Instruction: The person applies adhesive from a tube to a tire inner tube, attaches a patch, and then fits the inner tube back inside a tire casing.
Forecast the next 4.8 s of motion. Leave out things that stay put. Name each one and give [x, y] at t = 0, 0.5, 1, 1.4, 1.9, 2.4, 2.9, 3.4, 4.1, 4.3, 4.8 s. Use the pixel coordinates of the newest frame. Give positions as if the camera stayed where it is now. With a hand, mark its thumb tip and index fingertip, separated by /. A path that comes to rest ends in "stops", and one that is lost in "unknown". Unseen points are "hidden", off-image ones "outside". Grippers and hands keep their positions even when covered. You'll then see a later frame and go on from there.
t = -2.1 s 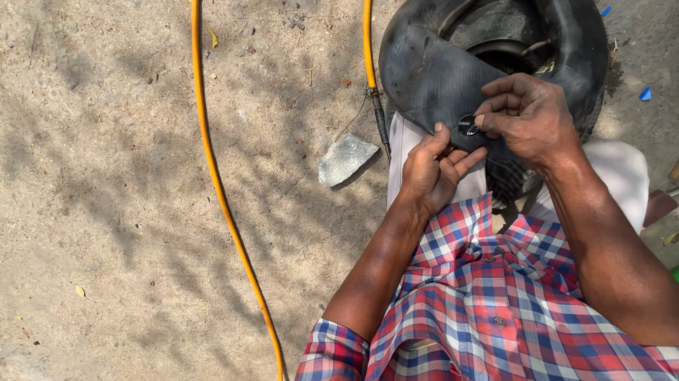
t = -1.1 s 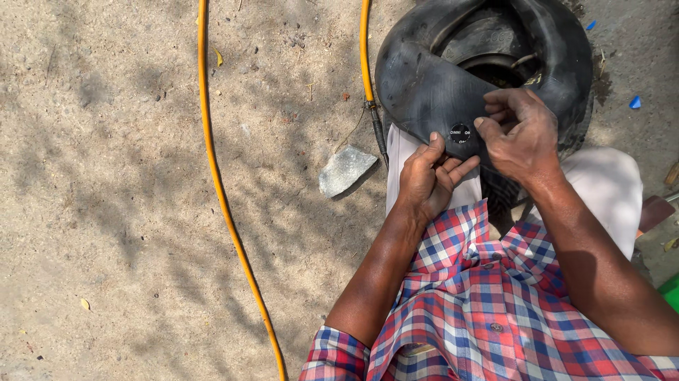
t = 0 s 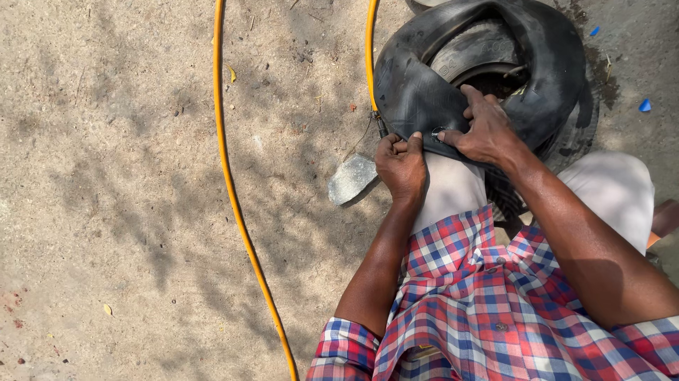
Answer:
black rubber inner tube: [477, 79] [478, 81] [476, 82] [478, 80] [479, 81] [478, 80] [476, 80] [479, 83] [477, 74] [477, 80] outside
left hand: [417, 136]/[404, 136] [414, 137]/[403, 138] [409, 136]/[401, 139] [406, 134]/[398, 139] [408, 132]/[402, 138] [409, 132]/[400, 137] [409, 131]/[400, 139] [410, 131]/[400, 139] [407, 128]/[398, 136] [403, 131]/[396, 139] outside
right hand: [437, 140]/[467, 88] [435, 133]/[460, 92] [427, 133]/[466, 83] [418, 138]/[464, 76] [422, 134]/[463, 78] [431, 134]/[460, 81] [430, 134]/[460, 81] [436, 136]/[464, 86] [418, 127]/[459, 77] [457, 126]/[470, 96] [626, 203]/outside

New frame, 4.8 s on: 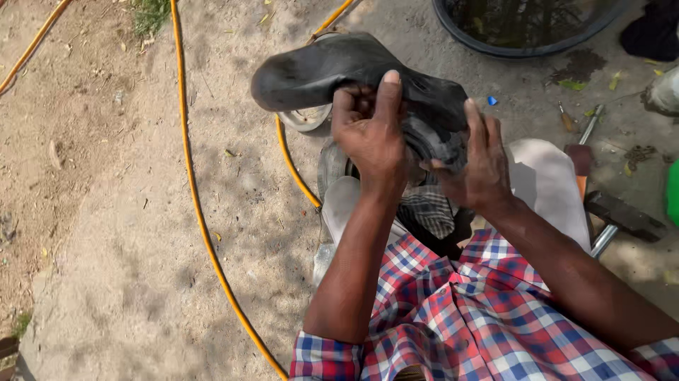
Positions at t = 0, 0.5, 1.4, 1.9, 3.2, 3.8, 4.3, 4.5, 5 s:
black rubber inner tube: [366, 90] [502, 142] [495, 125] stops
worn grey tire casing: [398, 175] [398, 175] [398, 175] [374, 158] [381, 162] [391, 144] [402, 147] stops
grey checked cloth: [428, 210] [428, 210] [406, 216] [426, 160] [430, 177] [448, 158] [450, 211] [443, 216] [439, 219]
yellow air hose with metal nozzle: [318, 206] [318, 206] [318, 206] [306, 190] [284, 195] stops
left hand: [386, 81]/[377, 99] [449, 65]/[440, 78] [400, 221]/[397, 210] [348, 215]/[335, 219] [309, 190]/[322, 196] [371, 155]/[324, 155] [375, 200]/[323, 153] [377, 199]/[325, 156] [376, 198]/[323, 160]
right hand: [432, 164]/[472, 105] [565, 108]/[575, 95] [452, 210]/[446, 183] [438, 147]/[425, 131] [454, 166]/[426, 156] [448, 152]/[447, 144] [454, 242]/[452, 244] [436, 240]/[430, 240] [394, 197]/[387, 192]

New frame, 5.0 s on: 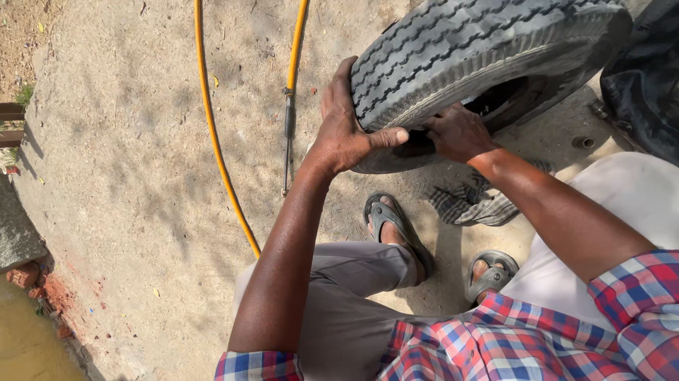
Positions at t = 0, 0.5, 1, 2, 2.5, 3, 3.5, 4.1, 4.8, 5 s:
worn grey tire casing: [486, 76] [488, 78] [486, 79] [481, 73] [459, 73] [444, 79] [472, 112] [465, 108] [417, 83] [441, 88]
black rectangular rubber liner: hidden hidden hidden [487, 170] [526, 154] [569, 125] [577, 155] stops
left hand: [408, 145]/[348, 55] [406, 142]/[350, 52] [399, 140]/[348, 46] [388, 122]/[334, 36] [383, 108]/[324, 29] [378, 117]/[322, 43] [331, 140]/[323, 98] [294, 90]/[316, 98] [278, 77]/[301, 81] [283, 72]/[303, 82]
right hand: [432, 132]/[425, 122] [428, 128]/[427, 126] [461, 116]/[457, 110] [530, 146]/[523, 144] [554, 150]/[568, 142] [603, 97]/[614, 86] [646, 56]/[602, 55] [635, 69]/[611, 41] [570, 20]/outside outside/[582, 3]

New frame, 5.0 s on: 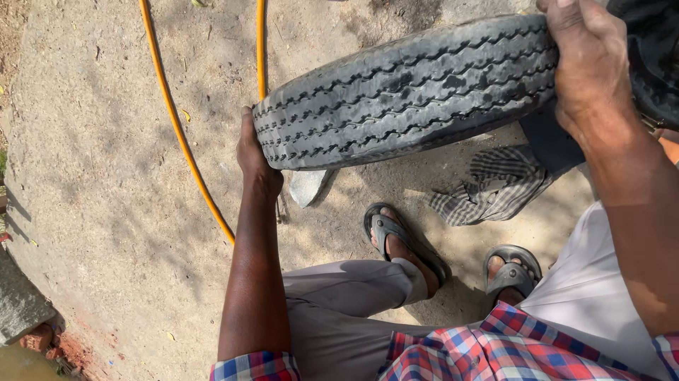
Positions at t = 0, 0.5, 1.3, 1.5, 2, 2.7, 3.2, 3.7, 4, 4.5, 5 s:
worn grey tire casing: [408, 93] [441, 138] [396, 78] [399, 80] [388, 76] [393, 67] [397, 90] [403, 106] [387, 79] [389, 82] [410, 100]
left hand: [242, 108]/[267, 111] [290, 126]/[313, 130] [203, 118]/[233, 99] [195, 125]/[235, 98] [197, 125]/[230, 94] [226, 119]/[250, 113] [227, 123]/[268, 122] [220, 132]/[246, 110] [142, 154]/[198, 106] [236, 127]/[271, 121] [250, 127]/[289, 127]
right hand: outside [572, 43]/[553, 54] [558, 29]/outside [563, 50]/outside outside [576, 12]/outside outside/[507, 15] [585, 24]/outside [619, 3]/outside [545, 21]/outside [543, 9]/[498, 20]

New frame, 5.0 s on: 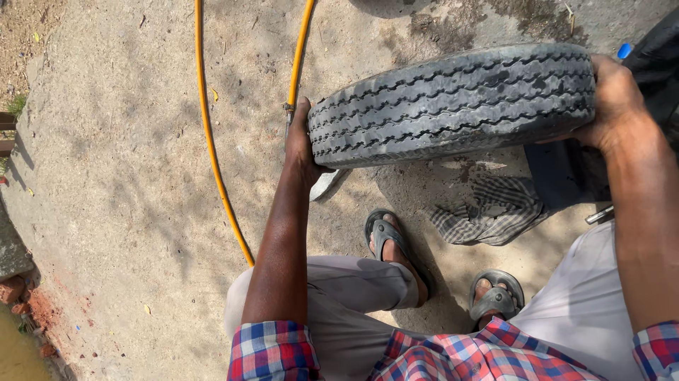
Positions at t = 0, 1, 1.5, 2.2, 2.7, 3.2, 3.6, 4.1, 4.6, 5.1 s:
worn grey tire casing: [451, 106] [431, 97] [430, 104] [445, 93] [442, 102] [421, 114] [445, 103] [473, 95] [489, 83] [499, 95]
left hand: [302, 99]/[332, 110] [264, 90]/[301, 90] [283, 88]/[306, 94] [285, 86]/[309, 97] [288, 111]/[312, 118] [277, 120]/[299, 123] [284, 111]/[309, 113] [325, 97]/[344, 108] [332, 95]/[342, 101] [440, 172]/[399, 69]
right hand: [586, 50]/[543, 54] [602, 56]/[560, 31] [579, 43]/[545, 48] [596, 32]/[567, 43] [584, 42]/[564, 47] [547, 56]/[536, 54] [588, 55]/[570, 51] [596, 48]/[580, 51] [606, 42]/[594, 48] [632, 29]/[620, 40]

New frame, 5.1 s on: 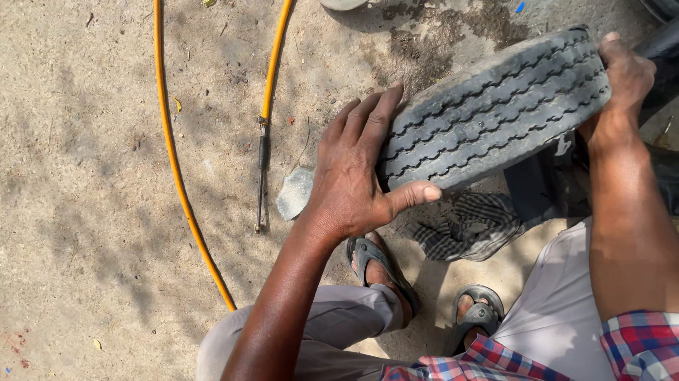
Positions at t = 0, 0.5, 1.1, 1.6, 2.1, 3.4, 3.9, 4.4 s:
worn grey tire casing: [491, 111] [465, 113] [447, 130] [446, 139] [475, 128] [409, 131] [406, 165] [400, 141]
left hand: [444, 203]/[398, 88] [402, 180]/[377, 79] [353, 181]/[342, 97] [358, 183]/[353, 97] [424, 199]/[393, 88] [302, 198]/[288, 117] [273, 172]/[280, 129] [259, 146]/[267, 115]
right hand: [611, 46]/[598, 56] [592, 56]/[580, 73] [547, 67]/[534, 63] [544, 71]/[541, 76] [594, 54]/[579, 72] [416, 275]/[415, 265] [415, 279]/[412, 259] [415, 287]/[408, 261]

